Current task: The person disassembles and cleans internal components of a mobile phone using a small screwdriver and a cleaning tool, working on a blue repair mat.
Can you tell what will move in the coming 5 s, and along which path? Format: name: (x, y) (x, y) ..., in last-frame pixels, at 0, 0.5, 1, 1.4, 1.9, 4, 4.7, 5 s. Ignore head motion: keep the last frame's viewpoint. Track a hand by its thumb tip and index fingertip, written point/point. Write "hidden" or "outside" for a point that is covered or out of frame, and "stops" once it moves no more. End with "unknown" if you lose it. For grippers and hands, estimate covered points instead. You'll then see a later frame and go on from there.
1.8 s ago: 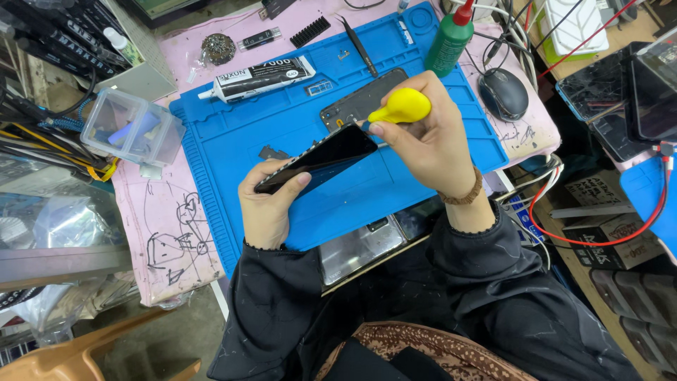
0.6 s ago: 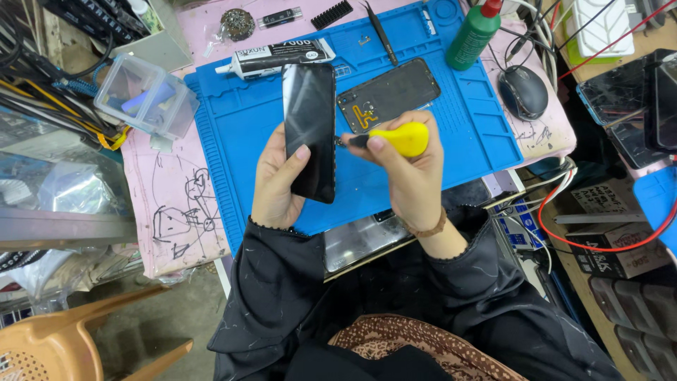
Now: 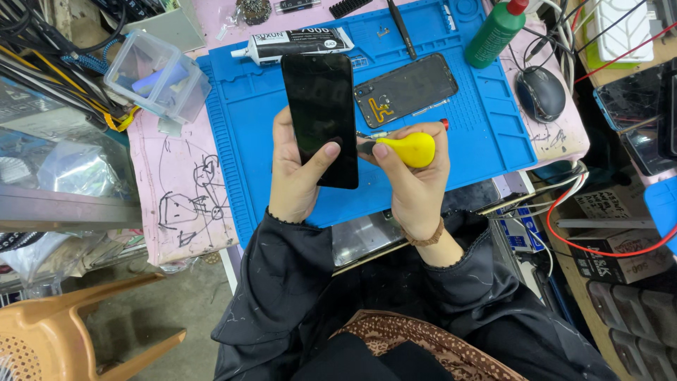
black smartphone with open back: (320, 120) (318, 118) (322, 121) (324, 122) (319, 119) (304, 120) (314, 139) (314, 139)
yellow-handled pry tool: (409, 149) (407, 153) (396, 161) (403, 149) (399, 141) (389, 109) stops
left hand: (337, 144)/(310, 102) (337, 144)/(305, 104) (345, 148)/(305, 112) (349, 148)/(313, 117) (341, 142)/(306, 112) (310, 123)/(293, 103) (331, 143)/(305, 103) (331, 139)/(306, 105)
right hand: (380, 149)/(402, 135) (376, 148)/(401, 138) (369, 151)/(394, 148) (373, 143)/(402, 140) (370, 138)/(396, 129) unknown

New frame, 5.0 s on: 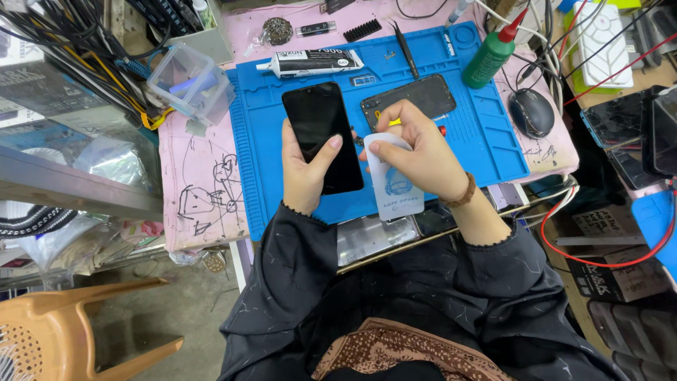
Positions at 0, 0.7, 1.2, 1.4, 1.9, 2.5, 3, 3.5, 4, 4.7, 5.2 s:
black smartphone with open back: (323, 138) (328, 135) (328, 136) (329, 136) (331, 136) (333, 137) (336, 136) (337, 136) (340, 135) (305, 121) (328, 123)
white printed plastic card: (394, 178) (395, 183) (397, 183) (398, 183) (397, 184) (398, 185) (394, 189) (392, 189) (390, 189) (380, 115) (393, 108)
left hand: (338, 138)/(317, 108) (343, 138)/(323, 120) (344, 139)/(323, 122) (345, 139)/(324, 122) (348, 139)/(325, 121) (349, 141)/(328, 123) (351, 143)/(329, 125) (354, 145)/(327, 124) (355, 147)/(333, 128) (311, 124)/(298, 96) (319, 120)/(343, 92)
right hand: (374, 146)/(381, 133) (366, 147)/(364, 145) (369, 146)/(367, 143) (369, 146)/(368, 144) (368, 145)/(367, 144) (369, 146)/(370, 143) (366, 143)/(369, 142) (366, 139)/(369, 141) (363, 141)/(366, 140) (398, 101)/(414, 62) (343, 192)/(346, 167)

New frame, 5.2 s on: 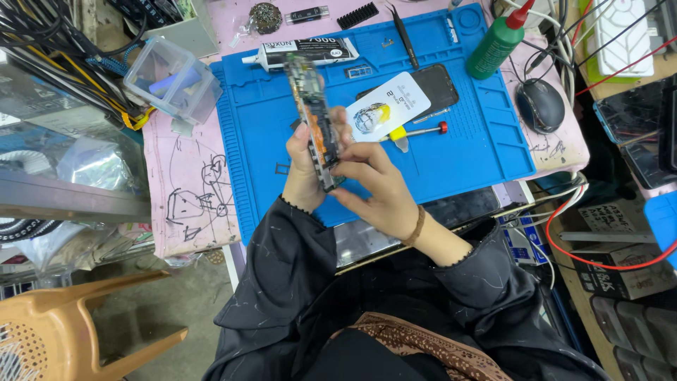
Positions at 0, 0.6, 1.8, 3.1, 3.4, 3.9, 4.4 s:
black smartphone with open back: (314, 122) (314, 119) (316, 112) (315, 110) stops
left hand: (303, 120)/(331, 87) (339, 144)/(336, 104) (342, 142)/(300, 87) (342, 133)/(300, 95) (347, 135)/(299, 94) (350, 136)/(294, 95) (350, 134)/(300, 94)
right hand: (332, 195)/(333, 170) (347, 187)/(344, 164) (358, 154)/(349, 146) (358, 163)/(351, 141) (360, 164)/(351, 141) (360, 160)/(353, 140) (363, 157)/(358, 138)

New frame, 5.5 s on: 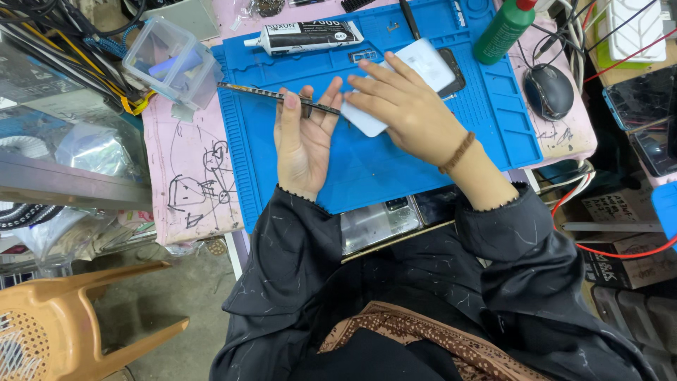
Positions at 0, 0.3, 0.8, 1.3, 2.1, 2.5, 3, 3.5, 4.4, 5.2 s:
black smartphone with open back: (280, 97) (283, 99) (290, 102) (291, 102) (289, 105) (288, 107) (286, 109) stops
white printed plastic card: (399, 88) (417, 116) (375, 131) (373, 131) (375, 134) (369, 133) (367, 131) (369, 132) (369, 127) (367, 133)
left hand: (291, 97)/(295, 92) (292, 98)/(301, 91) (307, 99)/(307, 92) (307, 100)/(308, 90) (318, 102)/(302, 86) (320, 103)/(299, 86) (326, 107)/(296, 86) (332, 109)/(295, 86) (336, 108)/(297, 86) (327, 109)/(299, 91)
right hand: (380, 110)/(349, 95) (385, 127)/(365, 101) (365, 128)/(361, 110) (363, 124)/(361, 110) (358, 115)/(359, 100) (354, 110)/(358, 100) (355, 111)/(357, 101) (358, 115)/(356, 105) (356, 118)/(353, 109) (355, 121)/(347, 113)

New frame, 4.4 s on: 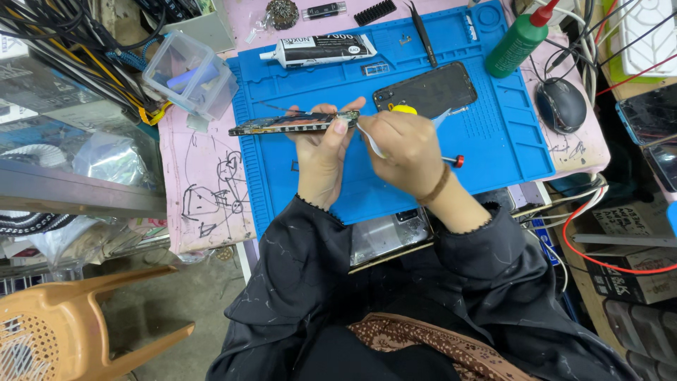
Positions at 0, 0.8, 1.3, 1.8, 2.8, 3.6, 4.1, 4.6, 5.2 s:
black smartphone with open back: (294, 124) (294, 127) (292, 122) (290, 114) (292, 113) (306, 112) (314, 105) (300, 116) (313, 110)
white printed plastic card: (376, 142) (374, 149) (394, 142) (394, 132) (452, 111) (375, 137) (362, 111) (360, 141) (350, 110)
left hand: (343, 123)/(305, 100) (335, 124)/(307, 105) (348, 127)/(297, 105) (327, 110)/(256, 87) (332, 115)/(272, 91) (346, 117)/(288, 88) (363, 135)/(307, 96) (364, 137)/(311, 111) (373, 134)/(319, 105)
right hand: (363, 133)/(360, 124) (362, 136)/(354, 129) (366, 137)/(372, 137) (364, 129)/(370, 127) (356, 140)/(375, 139) (360, 136)/(374, 136) (362, 122)/(367, 116) (372, 147)/(363, 138) (352, 114)/(356, 112)

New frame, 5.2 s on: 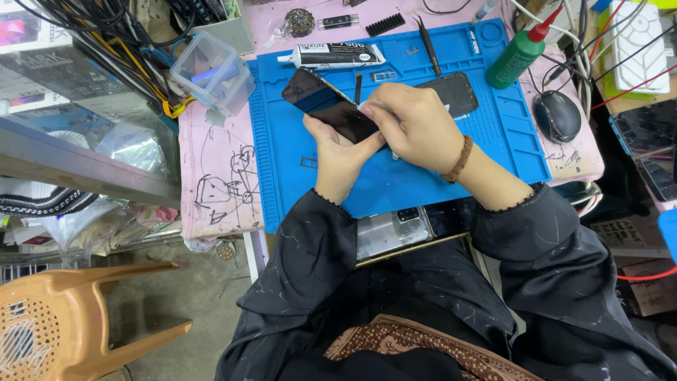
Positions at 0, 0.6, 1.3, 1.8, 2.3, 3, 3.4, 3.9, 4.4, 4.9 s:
black smartphone with open back: (331, 108) (334, 113) (332, 116) (340, 120) (347, 124) (351, 130) (344, 127) (326, 122) (328, 122) (333, 124)
white printed plastic card: (366, 107) (352, 96) (360, 121) (366, 120) (377, 123) (384, 133) (381, 143) (353, 147) (369, 151) (380, 154)
left hand: (384, 133)/(336, 104) (394, 141)/(345, 109) (382, 137)/(334, 113) (386, 139)/(339, 108) (379, 154)/(340, 104) (351, 121)/(336, 106) (342, 116)/(326, 102) (319, 119)/(312, 111) (320, 121)/(312, 114) (328, 121)/(313, 109)
right hand: (367, 110)/(371, 109) (347, 102)/(354, 97) (367, 127)/(365, 117) (381, 129)/(379, 119) (378, 126)/(385, 124) (372, 146)/(391, 136) (379, 152)/(382, 133) (372, 165)/(358, 150) (382, 168)/(377, 151) (388, 167)/(389, 152)

